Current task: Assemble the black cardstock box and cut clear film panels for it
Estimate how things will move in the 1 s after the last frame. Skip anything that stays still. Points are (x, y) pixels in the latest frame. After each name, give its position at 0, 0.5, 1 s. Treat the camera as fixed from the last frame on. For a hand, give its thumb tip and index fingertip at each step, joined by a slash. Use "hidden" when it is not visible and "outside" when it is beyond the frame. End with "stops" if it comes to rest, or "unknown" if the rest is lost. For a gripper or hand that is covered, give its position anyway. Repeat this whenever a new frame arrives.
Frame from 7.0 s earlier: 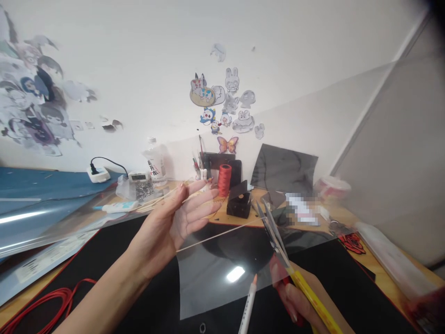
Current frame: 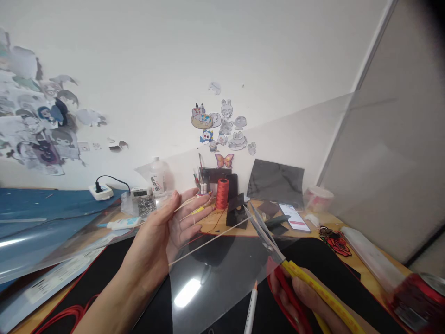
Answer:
large clear film sheet: (209, 218) (221, 230) (232, 247)
red and yellow scissors: hidden (316, 206) (300, 193)
left hand: (184, 196)/(195, 190) (189, 217)/(194, 198) (215, 273)/(213, 235)

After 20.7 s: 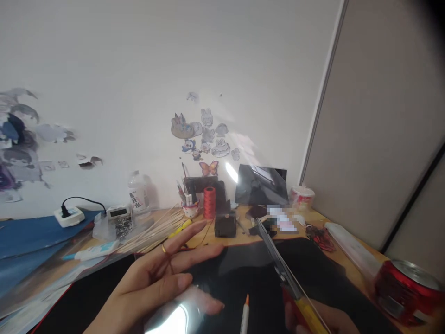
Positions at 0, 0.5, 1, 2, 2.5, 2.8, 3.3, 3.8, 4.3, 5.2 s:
large clear film sheet: (205, 246) (204, 240) (193, 240) (182, 239) (169, 247) (165, 254) (142, 280) (156, 285) (153, 281) (169, 282)
small clear film panel: hidden hidden hidden (257, 258) (259, 260) (250, 255) (229, 291) (235, 290) (297, 271) (258, 280)
left hand: (197, 268)/(198, 223) (193, 255)/(195, 220) (179, 238)/(183, 208) (161, 226)/(171, 209) (150, 228)/(167, 218) (148, 236)/(163, 223) (178, 252)/(187, 235) (200, 270)/(203, 248) (197, 265)/(199, 246) (243, 261)/(255, 229)

